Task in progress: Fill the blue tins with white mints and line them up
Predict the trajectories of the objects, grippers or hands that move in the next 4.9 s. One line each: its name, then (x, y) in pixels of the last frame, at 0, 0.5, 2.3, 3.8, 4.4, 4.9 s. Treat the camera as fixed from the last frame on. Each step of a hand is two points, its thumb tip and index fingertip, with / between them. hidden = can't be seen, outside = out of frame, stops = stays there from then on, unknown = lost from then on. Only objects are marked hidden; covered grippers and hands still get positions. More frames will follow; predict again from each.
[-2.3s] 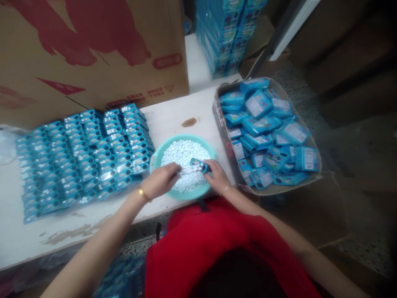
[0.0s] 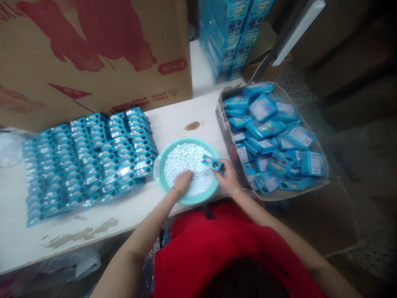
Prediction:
blue mint tin: (213, 163) (209, 163) (145, 175) (144, 181) stops
blue mint tin: hidden hidden (286, 163) (212, 166) (207, 171) (212, 161)
narrow metal scoop: (191, 174) (192, 174) (140, 174) (190, 171) (187, 165) (188, 170)
left hand: (190, 178)/(193, 177) (183, 180)/(185, 176) (141, 185)/(136, 181) (180, 179)/(184, 174) (178, 172)/(181, 170) (192, 183)/(195, 179)
right hand: (215, 170)/(216, 162) (214, 170)/(213, 161) (275, 165)/(287, 163) (216, 173)/(215, 163) (209, 177)/(210, 168) (211, 165)/(216, 161)

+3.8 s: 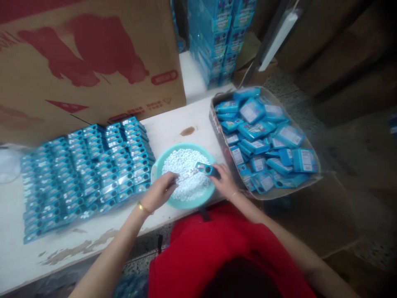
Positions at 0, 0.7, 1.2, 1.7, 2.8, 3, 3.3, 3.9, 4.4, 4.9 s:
blue mint tin: (207, 169) (202, 174) (206, 164) (197, 173) (208, 163) (205, 161) (196, 170) (201, 168) (205, 160) (195, 170)
narrow metal scoop: (185, 175) (182, 170) (183, 174) (185, 179) (188, 181) (188, 181) (183, 175) (178, 172) (193, 181) hidden
left hand: (176, 184)/(179, 178) (173, 177)/(177, 175) (189, 187)/(192, 183) (176, 188)/(179, 183) (187, 188)/(192, 183) (180, 188)/(184, 182) (175, 183)/(180, 179) (172, 178)/(177, 176) (187, 186)/(189, 182) (180, 175)/(185, 172)
right hand: (210, 175)/(209, 166) (204, 180)/(205, 171) (205, 169)/(210, 163) (203, 178)/(200, 171) (207, 168)/(212, 161) (207, 168)/(210, 161) (203, 176)/(199, 168) (207, 174)/(205, 166) (207, 168)/(210, 160) (200, 175)/(196, 168)

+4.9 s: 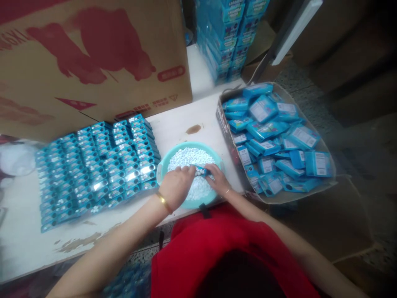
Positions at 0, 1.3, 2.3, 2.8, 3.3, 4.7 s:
blue mint tin: (202, 171) (200, 170) (153, 117) stops
blue mint tin: hidden hidden (250, 127) (250, 147) (226, 177) (217, 164)
narrow metal scoop: hidden hidden (150, 110) (184, 154) hidden hidden
left hand: (187, 177)/(192, 173) (186, 178)/(190, 179) (151, 113)/(149, 112) (176, 155)/(179, 154) (196, 182)/(200, 179) (188, 177)/(192, 176)
right hand: (207, 176)/(203, 168) (207, 177)/(204, 169) (241, 133)/(256, 125) (237, 156)/(260, 140) (231, 172)/(228, 168) (215, 171)/(222, 165)

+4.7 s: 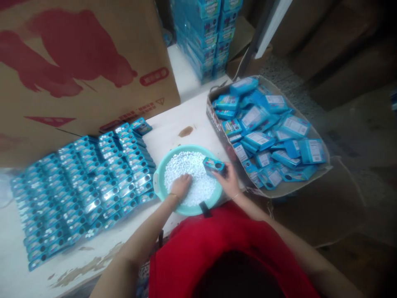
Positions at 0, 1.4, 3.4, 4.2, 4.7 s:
blue mint tin: (215, 166) (208, 169) (206, 159) (199, 173) (209, 164)
left hand: (187, 183)/(191, 181) (171, 182)/(176, 181) unknown
right hand: (214, 173)/(220, 165) (212, 176)/(212, 168) (208, 169)/(209, 161) (206, 179)/(202, 172) (211, 171)/(215, 163)

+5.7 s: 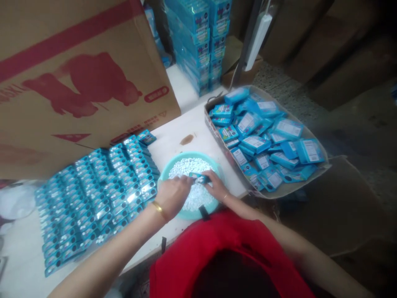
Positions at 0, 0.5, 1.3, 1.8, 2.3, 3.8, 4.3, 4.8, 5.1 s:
blue mint tin: (199, 178) (192, 169) (144, 135) stops
blue mint tin: hidden hidden (252, 149) (216, 163) (217, 173) (216, 168) (208, 170) (204, 174) (204, 172)
narrow metal scoop: hidden (190, 157) (163, 147) (167, 199) (162, 194) (197, 177) (193, 170) (190, 173) (186, 168)
teal bowl of white mints: (192, 185) (192, 185) (192, 185) (194, 185) (194, 188) (194, 176) stops
left hand: (182, 185)/(187, 185) (182, 166)/(182, 164) (163, 154)/(158, 155) (174, 204)/(172, 207) (171, 198)/(168, 199) (192, 179)/(193, 174) (184, 177)/(187, 174) (184, 177)/(186, 173) (189, 175)/(182, 178)
right hand: (205, 183)/(201, 175) (197, 170)/(199, 158) (245, 154)/(260, 138) (213, 165)/(217, 160) (215, 171)/(219, 166) (218, 174)/(222, 166) (209, 175)/(208, 167) (210, 179)/(205, 170) (208, 178)/(205, 169)

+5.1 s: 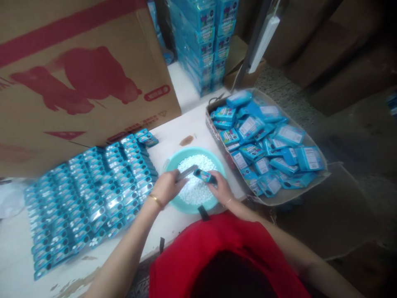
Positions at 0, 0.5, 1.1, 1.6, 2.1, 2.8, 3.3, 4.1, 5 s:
blue mint tin: (205, 176) (200, 188) (220, 177) (214, 169) (202, 177) (212, 165) (207, 171) (211, 167) (204, 174)
narrow metal scoop: (187, 172) (200, 177) (195, 178) (191, 179) hidden hidden (192, 179) (190, 170) (194, 177)
left hand: (190, 180)/(183, 183) (198, 190)/(195, 181) (195, 184)/(198, 182) (184, 186)/(184, 181) unknown
right hand: (209, 183)/(206, 174) (200, 199)/(198, 181) (221, 176)/(223, 170) (215, 176)/(217, 167) (209, 182)/(202, 174) (213, 172)/(216, 164) (213, 177)/(209, 168) (213, 173)/(213, 166) (211, 180)/(206, 172)

